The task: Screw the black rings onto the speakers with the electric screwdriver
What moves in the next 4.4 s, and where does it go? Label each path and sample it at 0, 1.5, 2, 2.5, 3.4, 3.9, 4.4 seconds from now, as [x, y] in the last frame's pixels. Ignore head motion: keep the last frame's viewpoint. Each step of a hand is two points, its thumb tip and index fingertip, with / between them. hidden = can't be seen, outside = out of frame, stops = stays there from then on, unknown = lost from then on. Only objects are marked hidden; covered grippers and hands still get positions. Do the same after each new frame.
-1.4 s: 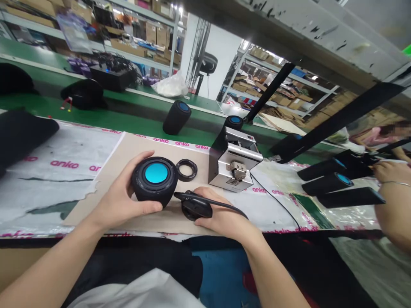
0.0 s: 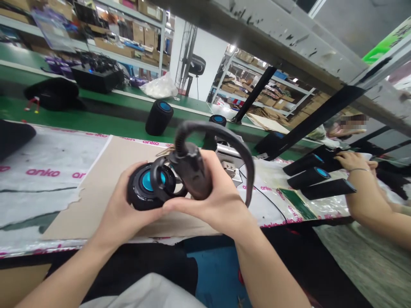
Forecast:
black cylindrical speaker with blue end: [148, 188] [153, 190] [150, 188] [195, 192] stops
black electric screwdriver: [193, 171] [180, 174] [328, 161] [292, 132] [281, 126] [272, 120] [308, 123]
black plastic ring: [165, 178] [153, 186] [148, 185] [194, 189] [198, 187] stops
left hand: [169, 201]/[146, 163] [162, 218]/[153, 155] [165, 199]/[155, 162] [206, 202]/[196, 170] [208, 199]/[201, 169] stops
right hand: [161, 204]/[179, 155] [160, 206]/[165, 160] [348, 134]/[314, 144] [298, 124]/[262, 132] unknown

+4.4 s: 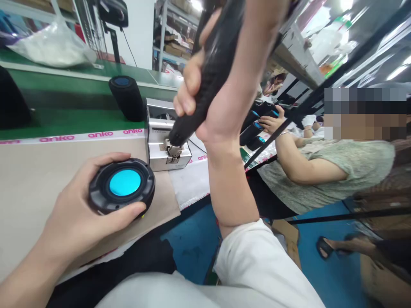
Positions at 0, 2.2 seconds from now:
black electric screwdriver: [215, 60] [204, 27]

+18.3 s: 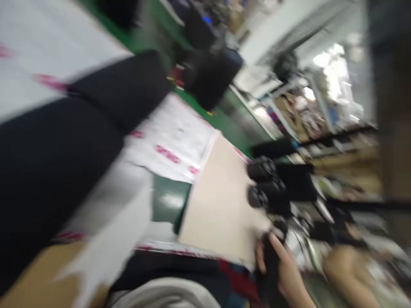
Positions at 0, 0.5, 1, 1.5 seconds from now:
black electric screwdriver: [270, 267] [283, 267] [281, 267] [274, 262]
bunch of black plastic rings: hidden hidden [227, 155] [234, 165]
right hand: [252, 221]/[246, 231] [277, 246]/[265, 259] [282, 266]/[265, 253] [276, 270]/[262, 257]

